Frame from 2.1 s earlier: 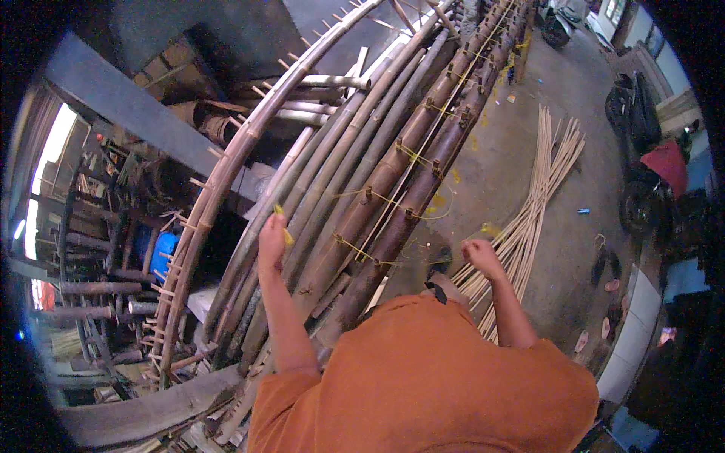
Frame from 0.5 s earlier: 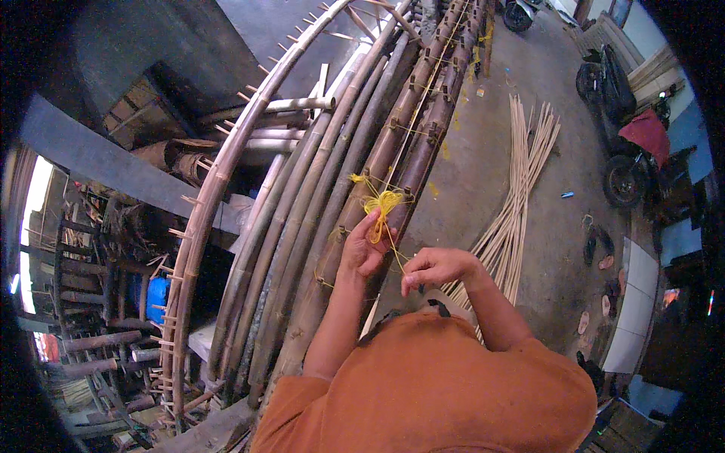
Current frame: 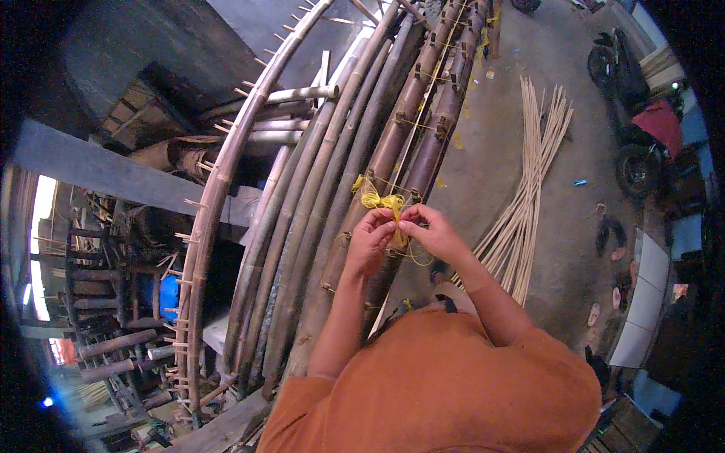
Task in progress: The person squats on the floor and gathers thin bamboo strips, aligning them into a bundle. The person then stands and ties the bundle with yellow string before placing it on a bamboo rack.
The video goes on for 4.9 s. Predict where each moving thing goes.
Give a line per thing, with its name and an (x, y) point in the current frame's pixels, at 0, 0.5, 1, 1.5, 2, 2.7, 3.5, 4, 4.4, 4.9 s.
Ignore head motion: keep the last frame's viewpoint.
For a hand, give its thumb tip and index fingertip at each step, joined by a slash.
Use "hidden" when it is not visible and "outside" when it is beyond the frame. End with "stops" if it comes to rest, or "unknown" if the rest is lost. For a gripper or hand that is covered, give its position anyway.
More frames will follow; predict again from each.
yellow string bundle: (381, 200) (366, 200) (364, 197) (373, 212) (352, 223) (350, 224) (355, 211) (340, 234) (343, 228) (351, 221)
yellow string bundle: (399, 230) (409, 204) (384, 196) (390, 224) (387, 239) (369, 225) (375, 221) (442, 178) (377, 224) (378, 231)
left hand: (392, 223)/(391, 213) (370, 214)/(370, 207) (380, 221)/(376, 205) (379, 230)/(377, 224) (376, 230)/(369, 226) (372, 237)/(371, 232) (365, 223)/(366, 224) (349, 231)/(349, 231) (363, 230)/(362, 228) (366, 221)/(371, 221)
right hand: (403, 224)/(401, 221) (410, 202)/(403, 201) (395, 212)/(399, 207) (395, 225)/(395, 222) (392, 229)/(388, 234) (392, 232)/(393, 229) (391, 233)/(390, 229) (446, 189)/(439, 187) (394, 227)/(391, 220) (398, 232)/(389, 223)

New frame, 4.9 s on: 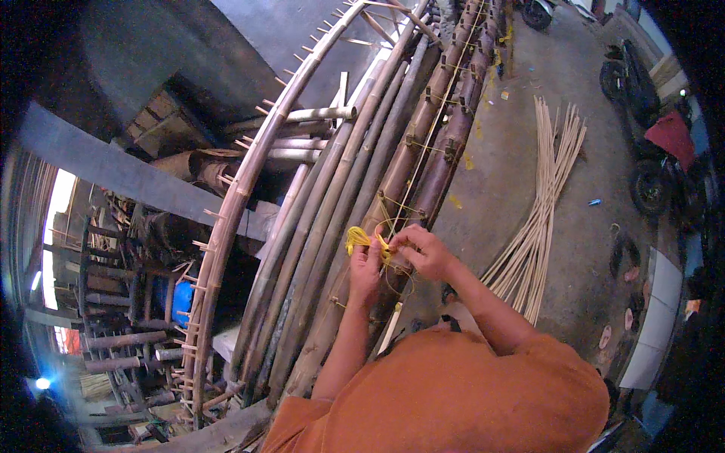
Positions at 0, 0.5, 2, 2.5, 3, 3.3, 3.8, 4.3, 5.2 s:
yellow string bundle: (359, 239) (361, 235) (277, 214) hidden hidden hidden hidden hidden hidden
yellow string bundle: (384, 249) (384, 255) (536, 203) (527, 188) hidden hidden hidden hidden hidden
long thin dark bamboo strip: hidden hidden hidden hidden hidden hidden (545, 212) (565, 180) (473, 71)
left hand: (373, 239)/(378, 239) (368, 236)/(374, 239) (298, 231)/(297, 220) (434, 187)/(428, 176) (517, 176)/(508, 181) (532, 171)/(527, 175) (544, 205)/(542, 194) (550, 205)/(543, 201) (469, 91)/(467, 100)
right hand: (403, 250)/(395, 242) (401, 252)/(398, 244) (550, 211)/(542, 229) (524, 189)/(519, 195) (524, 171)/(521, 174) (546, 193)/(545, 196) (542, 224)/(546, 226) (565, 189)/(566, 191) (478, 46)/(474, 50)

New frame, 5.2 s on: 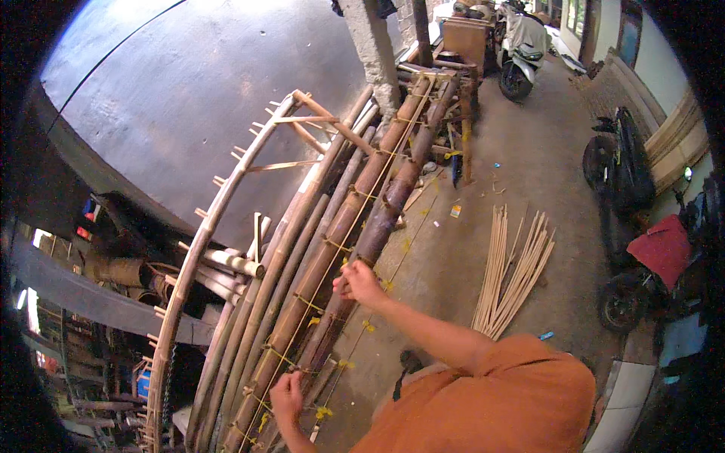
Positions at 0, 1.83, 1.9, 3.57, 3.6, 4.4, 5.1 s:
long thin dark bamboo strip: (318, 331) (439, 129) (439, 129) (447, 148) (448, 143) (418, 112) (417, 104)
left hand: (298, 374)/(298, 378) (417, 113)/(415, 116) (418, 113)/(415, 115) (425, 94)/(421, 97) (427, 92)/(424, 95) stops
right hand: (348, 267)/(343, 271) (444, 116)/(442, 123) (442, 114)/(439, 121) (468, 132)/(466, 133) (463, 125)/(460, 127) (407, 89)/(406, 90) (464, 105)/(468, 107)

